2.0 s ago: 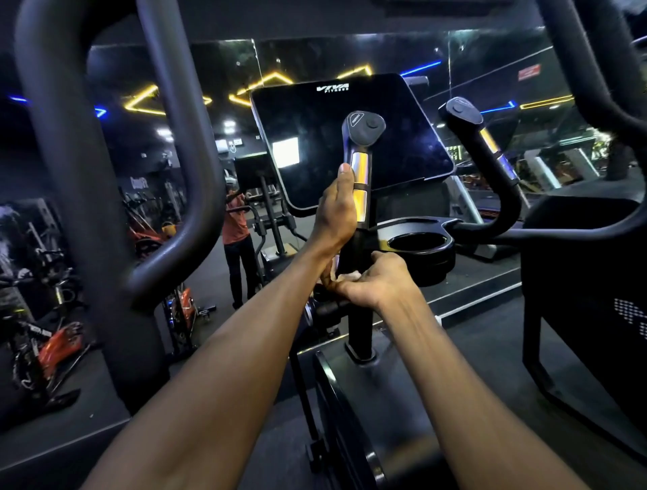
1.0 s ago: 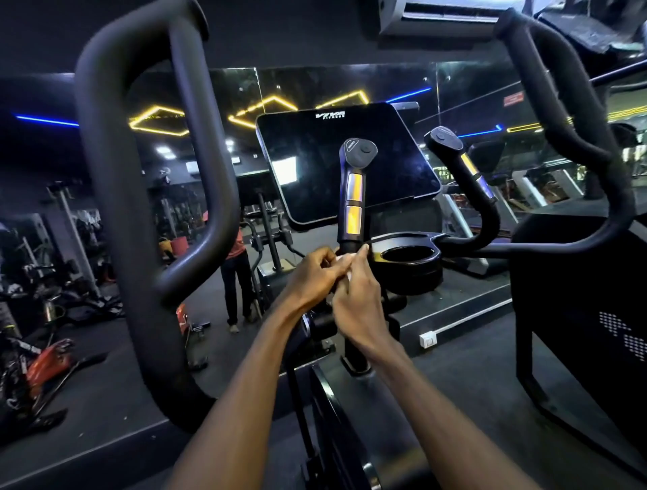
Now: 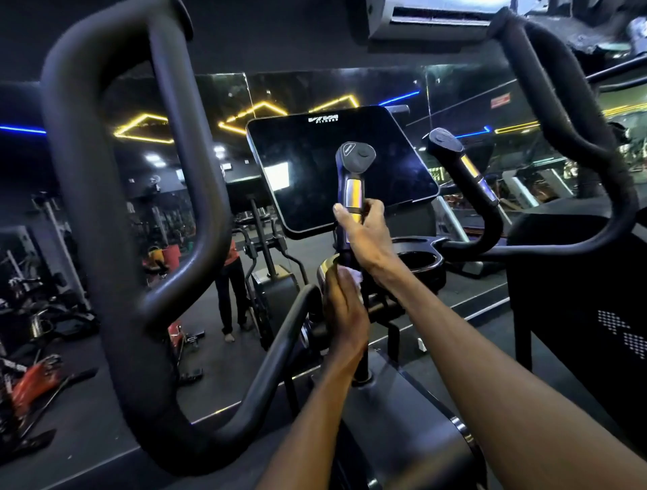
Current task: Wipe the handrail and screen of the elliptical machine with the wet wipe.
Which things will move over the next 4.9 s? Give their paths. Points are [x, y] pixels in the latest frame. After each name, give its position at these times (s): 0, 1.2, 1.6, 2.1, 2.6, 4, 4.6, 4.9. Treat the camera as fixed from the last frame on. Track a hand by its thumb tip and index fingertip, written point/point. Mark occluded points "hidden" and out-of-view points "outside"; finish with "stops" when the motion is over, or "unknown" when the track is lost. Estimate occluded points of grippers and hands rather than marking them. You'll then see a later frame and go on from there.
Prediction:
white wet wipe: [349, 275] [302, 273] [253, 234] [203, 178] [181, 100] [184, 57] [210, 130] [199, 126]
left hand: [340, 265]/[358, 272] [276, 260]/[312, 264] [234, 240]/[232, 229] [108, 149]/[124, 146] [111, 54]/[107, 41] [104, 53]/[100, 23] [135, 102]/[120, 68] [129, 109]/[130, 95]
right hand: [336, 203]/[351, 207] [315, 255]/[314, 252] [273, 218]/[272, 219] [198, 161]/[213, 180] [154, 84]/[182, 118] [184, 57]/[178, 73] [208, 146]/[186, 176] [192, 129]/[169, 164]

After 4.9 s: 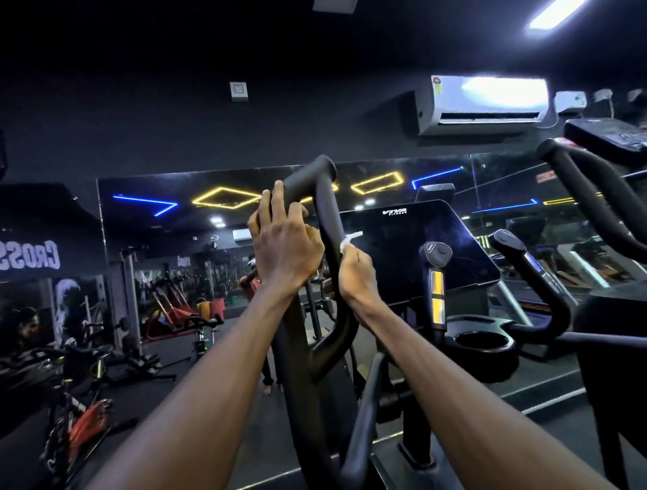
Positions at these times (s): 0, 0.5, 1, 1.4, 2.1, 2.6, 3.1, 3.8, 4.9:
white wet wipe: [349, 241] [363, 288] [348, 346] [357, 344] [323, 322] [323, 309] [327, 280] [309, 207] [315, 156]
left hand: [303, 228]/[302, 219] [296, 237]/[302, 226] [298, 241]/[302, 231] [298, 246]/[302, 239] [289, 246]/[297, 235] [289, 245]/[296, 238] [295, 244]/[297, 236] [293, 222]/[289, 214] [271, 222]/[269, 205]
right hand: [343, 243]/[328, 264] [362, 291]/[336, 301] [341, 343]/[311, 363] [352, 340]/[334, 366] [323, 363]/[322, 336] [335, 343]/[332, 327] [335, 319]/[335, 304] [323, 241]/[314, 223] [329, 170]/[321, 170]

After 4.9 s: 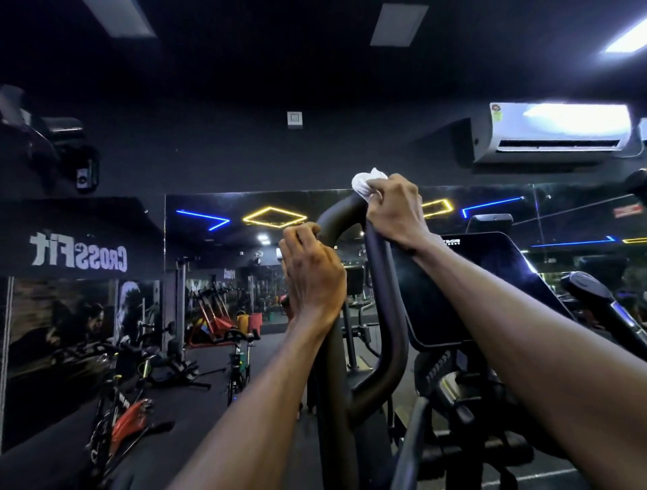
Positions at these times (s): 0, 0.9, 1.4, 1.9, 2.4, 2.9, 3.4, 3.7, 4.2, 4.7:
white wet wipe: [367, 183] [303, 279] [305, 314] [307, 426] [325, 486] outside outside outside [399, 457] [410, 426]
left hand: [318, 247]/[317, 230] [279, 269]/[311, 274] [297, 296]/[313, 312] [315, 335]/[336, 353] [314, 352]/[347, 369] [316, 368]/[347, 377] [315, 370]/[344, 397] [313, 375]/[349, 391] [314, 373]/[357, 392] [311, 372]/[347, 387]
right hand: [380, 197]/[372, 197] [320, 296]/[307, 286] [321, 327]/[315, 323] [323, 441]/[317, 436] outside outside outside outside [417, 480]/[389, 469] [420, 444]/[400, 434]

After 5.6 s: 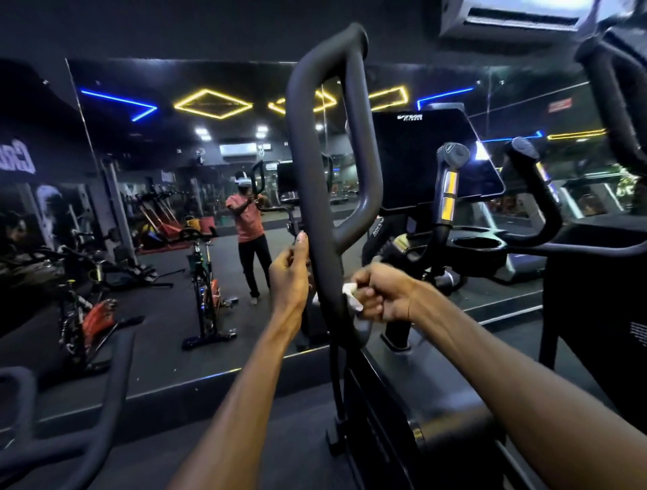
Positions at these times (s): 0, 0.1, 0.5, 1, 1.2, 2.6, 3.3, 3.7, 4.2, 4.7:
white wet wipe: [351, 296] [347, 263] [352, 254] [310, 303] [318, 302] hidden [331, 288] [316, 258] [298, 220] [304, 217]
left hand: [301, 233]/[310, 255] [302, 239]/[309, 259] [297, 267]/[303, 274] [305, 291]/[308, 295] [310, 289]/[317, 279] [356, 306]/[371, 312] [300, 268]/[345, 289] [290, 218]/[322, 225] [299, 226]/[316, 234] [295, 211]/[307, 201]
right hand: [351, 293]/[356, 288] [350, 267]/[358, 265] [359, 249]/[359, 241] [315, 297]/[313, 303] [340, 246]/[341, 251] [356, 219]/[376, 218] [346, 218]/[366, 217] [345, 227]/[368, 237] [295, 230]/[305, 225] [311, 217]/[309, 225]

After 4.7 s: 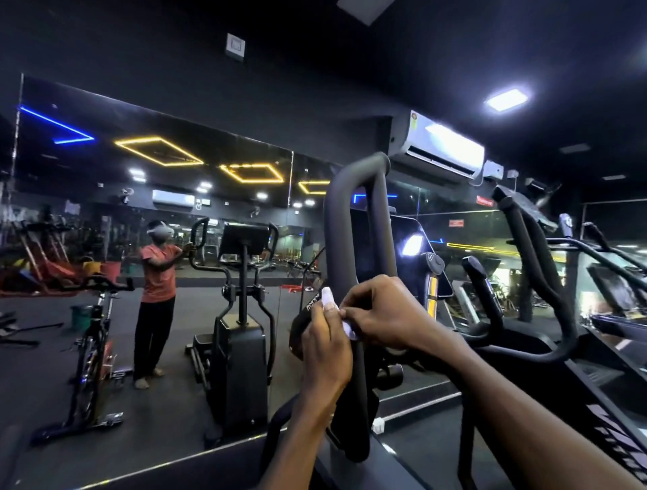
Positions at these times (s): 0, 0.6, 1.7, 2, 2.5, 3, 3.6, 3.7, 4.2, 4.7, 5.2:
white wet wipe: [334, 308] [349, 329] [334, 283] [335, 283] [335, 258] [325, 250] [312, 240] [313, 234] [315, 210] [343, 184] [369, 159]
left hand: [327, 301]/[331, 291] [319, 298]/[357, 317] [318, 262]/[331, 272] [311, 270]/[343, 289] [316, 244]/[346, 253] [288, 243]/[344, 249] [290, 244]/[354, 252] [291, 243]/[356, 250] [298, 225]/[359, 232] [303, 181]/[352, 193] [308, 172]/[339, 198]
right hand: [344, 311]/[342, 319] [371, 267]/[373, 269] [367, 278]/[371, 285] [366, 278]/[370, 286] [369, 280]/[373, 287] [314, 253]/[315, 241] [321, 237]/[323, 242] [319, 237]/[322, 240] [319, 201]/[320, 204] [323, 169]/[329, 161] [364, 160]/[363, 159]

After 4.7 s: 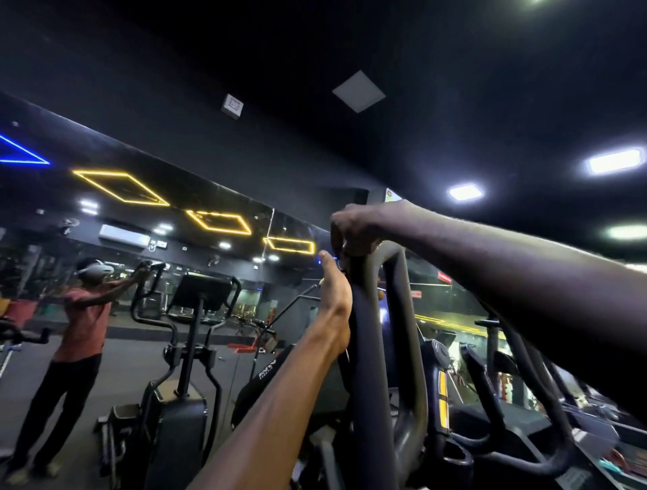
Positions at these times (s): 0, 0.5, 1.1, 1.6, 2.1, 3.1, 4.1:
white wet wipe: [366, 260] [391, 236] [374, 249] [388, 313] [386, 263] [386, 325] [274, 376]
left hand: [321, 251]/[371, 270] [333, 244]/[350, 272] [349, 250]/[355, 262] [350, 261]/[352, 270] [351, 262]/[352, 269] [343, 295]/[347, 296] [272, 344]/[267, 353]
right hand: [341, 240]/[345, 231] [385, 237]/[386, 235] [381, 252]/[378, 251] [396, 334]/[386, 324] [385, 267]/[389, 258] [389, 343]/[399, 358] [294, 373]/[292, 368]

